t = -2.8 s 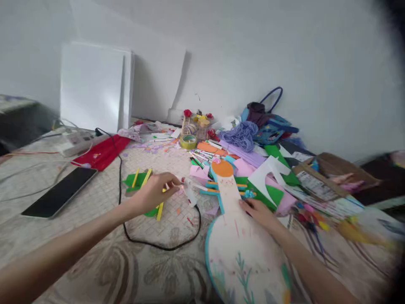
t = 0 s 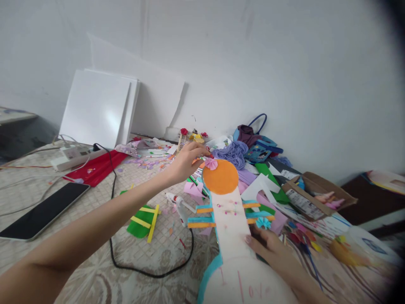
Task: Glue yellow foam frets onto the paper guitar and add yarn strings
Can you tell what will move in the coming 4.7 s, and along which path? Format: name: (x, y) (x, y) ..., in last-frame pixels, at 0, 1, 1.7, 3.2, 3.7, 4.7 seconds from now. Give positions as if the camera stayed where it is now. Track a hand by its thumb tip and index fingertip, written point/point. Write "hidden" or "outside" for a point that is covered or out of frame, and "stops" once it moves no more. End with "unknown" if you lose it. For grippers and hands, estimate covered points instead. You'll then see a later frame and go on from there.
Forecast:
painted paper guitar: (240, 272) (240, 271) (243, 266) (186, 241) (193, 244) (196, 246)
white hot glue gun: (178, 204) (178, 204) (181, 207) (119, 173) (123, 170) (123, 170)
left hand: (202, 159)/(211, 157) (203, 165)/(209, 157) (177, 203)/(181, 204) (128, 170)/(130, 170) (112, 166)/(120, 154) (178, 177)/(181, 177)
right hand: (244, 235)/(240, 238) (244, 233)/(238, 233) (247, 231)/(246, 230) (192, 212)/(191, 216) (199, 216)/(198, 221) (198, 178)/(196, 178)

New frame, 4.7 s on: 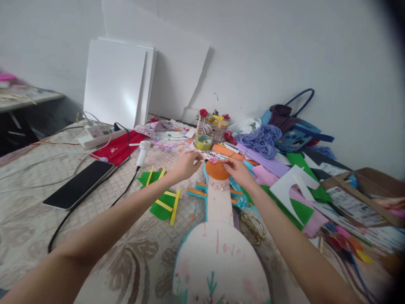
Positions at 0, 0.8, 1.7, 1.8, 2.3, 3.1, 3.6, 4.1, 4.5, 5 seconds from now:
left hand: (200, 162)/(203, 163) (165, 191)/(168, 190) (165, 194)/(169, 194) (164, 194)/(171, 190) (161, 175)/(180, 180) (203, 158)/(208, 157) (206, 161)/(209, 160) stops
right hand: (222, 165)/(220, 165) (236, 177)/(233, 177) (239, 179)/(235, 179) (239, 179)/(236, 180) (240, 180)/(237, 180) (224, 161)/(219, 160) (222, 161)/(217, 160) stops

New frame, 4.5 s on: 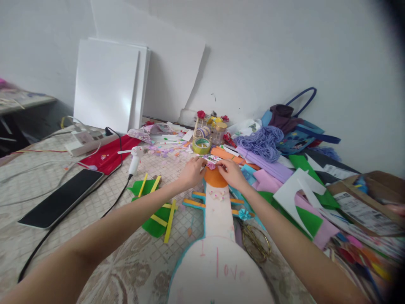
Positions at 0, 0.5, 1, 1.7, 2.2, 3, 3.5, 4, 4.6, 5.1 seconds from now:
left hand: (204, 168)/(207, 167) (203, 169)/(207, 165) (203, 170)/(209, 167) (205, 172)/(211, 168) (203, 175)/(210, 172) (207, 160)/(205, 159) (209, 162)/(207, 159) (210, 161)/(208, 159) (209, 161)/(208, 159) (205, 161)/(207, 162)
right hand: (219, 166)/(214, 167) (219, 167)/(214, 167) (218, 166)/(215, 167) (212, 166)/(213, 160) (210, 164)/(212, 160) (208, 166)/(212, 162) (210, 166)/(213, 164) (210, 165)/(212, 163) (211, 165)/(212, 164) (218, 167)/(215, 166)

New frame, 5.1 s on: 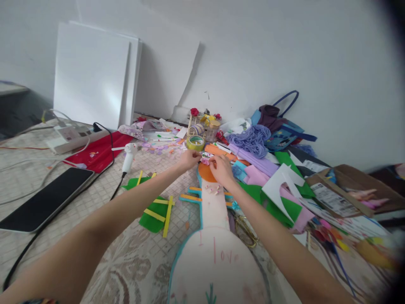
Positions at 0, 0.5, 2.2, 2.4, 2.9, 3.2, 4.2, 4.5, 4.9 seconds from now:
right hand: (213, 164)/(209, 162) (214, 167)/(208, 165) (249, 202)/(247, 200) (248, 204)/(247, 204) (226, 214)/(228, 217) (224, 216)/(227, 219) (222, 223)/(223, 227) (224, 220)/(225, 222) (235, 217)/(226, 213)

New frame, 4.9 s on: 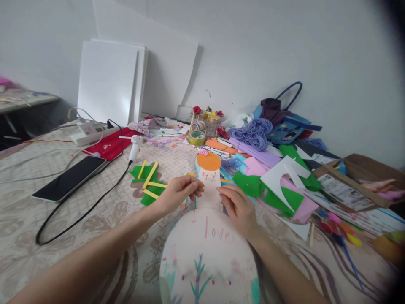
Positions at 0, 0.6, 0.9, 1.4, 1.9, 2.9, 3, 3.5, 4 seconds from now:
painted paper guitar: (208, 224) (208, 224) (208, 224) (208, 224) (209, 224) (210, 223) (211, 222) (231, 213) (238, 212)
left hand: (202, 185)/(202, 191) (189, 185)/(194, 188) (188, 184)/(194, 186) (188, 185)/(195, 186) (196, 192)/(188, 204) (201, 200)/(200, 203) (201, 201)/(199, 205) (177, 164)/(173, 171) (160, 159)/(160, 161)
right hand: (225, 196)/(216, 192) (236, 204)/(232, 204) (240, 206)/(233, 204) (240, 202)/(236, 200) (227, 205)/(227, 214) (223, 203)/(220, 204) (223, 204)/(219, 203) (241, 195)/(235, 193) (244, 194)/(238, 194)

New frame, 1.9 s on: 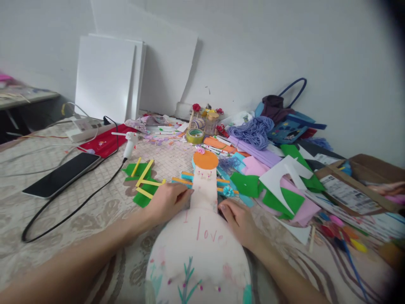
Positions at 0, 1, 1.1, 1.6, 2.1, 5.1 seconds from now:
painted paper guitar: (202, 225) (204, 224) (204, 223) (226, 214) (233, 213) (209, 229)
left hand: (189, 192)/(181, 204) (194, 200)/(193, 203) (194, 201)/(193, 205) (169, 162)/(166, 169) (152, 157)/(153, 158) (132, 170)/(127, 175)
right hand: (222, 205)/(221, 215) (217, 204)/(215, 204) (217, 204)/(214, 203) (236, 195)/(231, 193) (240, 194)/(234, 194) (216, 206)/(215, 205)

